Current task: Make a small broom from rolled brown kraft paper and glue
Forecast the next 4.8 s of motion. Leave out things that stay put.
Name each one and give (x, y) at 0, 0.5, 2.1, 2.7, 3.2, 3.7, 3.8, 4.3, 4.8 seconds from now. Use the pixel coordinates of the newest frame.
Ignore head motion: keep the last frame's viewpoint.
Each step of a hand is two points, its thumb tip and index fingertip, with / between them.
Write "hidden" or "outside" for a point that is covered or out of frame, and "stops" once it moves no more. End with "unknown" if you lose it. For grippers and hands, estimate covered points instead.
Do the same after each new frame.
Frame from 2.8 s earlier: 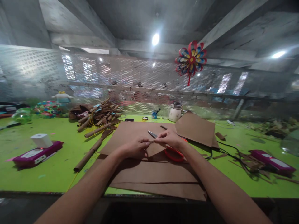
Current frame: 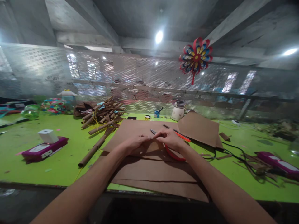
small brown kraft paper piece: (152, 140) (153, 143) (155, 145) (157, 143) (156, 139) (155, 146) (156, 148) (152, 138) (152, 141)
right hand: (157, 140)/(153, 139) (159, 142)/(153, 138) (158, 139)/(160, 140) (162, 136)/(164, 139) (163, 133)/(158, 130) (158, 140)/(156, 143) (157, 142)/(158, 148) (157, 138)/(155, 137) (157, 139)/(153, 137)

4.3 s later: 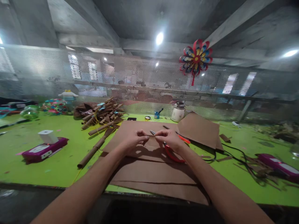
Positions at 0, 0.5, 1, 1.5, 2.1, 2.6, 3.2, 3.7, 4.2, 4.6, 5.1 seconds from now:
left hand: (150, 137)/(147, 138) (151, 141)/(151, 140) (152, 139)/(150, 147) (152, 149)/(153, 148) (153, 143)/(150, 149) (153, 141)/(151, 147) (153, 137)/(154, 138) (153, 136)/(155, 136) (154, 136)/(154, 142) (155, 137)/(151, 145) (154, 139)/(151, 146)
right hand: (157, 139)/(155, 138) (157, 140)/(153, 139) (156, 141)/(152, 140) (158, 143)/(154, 139) (157, 140)/(157, 142) (158, 136)/(156, 138) (158, 133)/(157, 134) (160, 133)/(158, 134) (157, 136)/(155, 136) stops

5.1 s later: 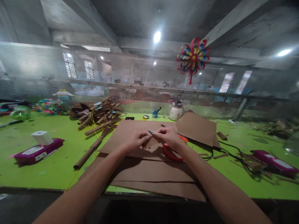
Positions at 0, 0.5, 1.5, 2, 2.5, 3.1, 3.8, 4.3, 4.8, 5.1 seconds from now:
right hand: (154, 135)/(155, 137) (157, 135)/(156, 138) (156, 140)/(153, 141) (152, 143)/(152, 144) (153, 141)/(148, 141) (152, 141)/(147, 140) (153, 141)/(154, 143) (153, 141)/(152, 144) (154, 142)/(154, 145) (154, 142)/(155, 145)

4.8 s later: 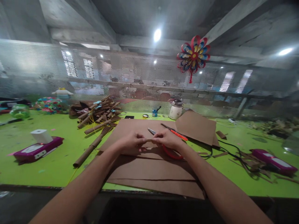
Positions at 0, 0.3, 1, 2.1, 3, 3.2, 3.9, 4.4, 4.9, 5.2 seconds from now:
small brown kraft paper piece: (150, 142) (150, 141) (152, 142) (154, 135) (150, 139) (149, 139) (151, 140) stops
right hand: (153, 141)/(153, 144) (153, 140)/(155, 143) (155, 140)/(157, 143) (157, 137)/(152, 137) (155, 139)/(150, 137) (153, 140)/(149, 138) (153, 140)/(151, 140) (153, 140)/(153, 142) (153, 140)/(153, 141) (154, 140)/(155, 140)

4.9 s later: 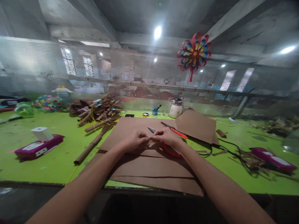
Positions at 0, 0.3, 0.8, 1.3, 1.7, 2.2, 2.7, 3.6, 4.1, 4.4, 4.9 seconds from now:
left hand: (150, 139)/(147, 145) (150, 140)/(146, 145) (146, 144)/(147, 144) (146, 143)/(147, 145) (150, 139)/(149, 145) (150, 139)/(147, 145) (150, 137)/(148, 143) (149, 134)/(149, 139) (150, 135)/(149, 141) (150, 136)/(146, 144) (148, 138)/(143, 145)

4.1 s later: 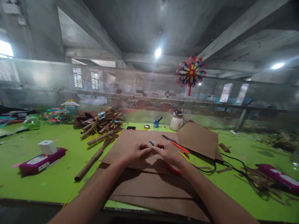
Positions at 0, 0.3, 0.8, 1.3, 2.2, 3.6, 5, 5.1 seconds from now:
left hand: (153, 149)/(152, 155) (152, 150)/(149, 158) (150, 152)/(146, 160) (152, 152)/(149, 158) (152, 154)/(153, 154) (153, 153)/(152, 158) stops
right hand: (154, 149)/(153, 152) (153, 149)/(153, 153) (156, 148)/(156, 152) (160, 146)/(155, 145) (155, 155)/(154, 158) (156, 155)/(151, 153) (158, 153)/(158, 155) (158, 153)/(158, 155)

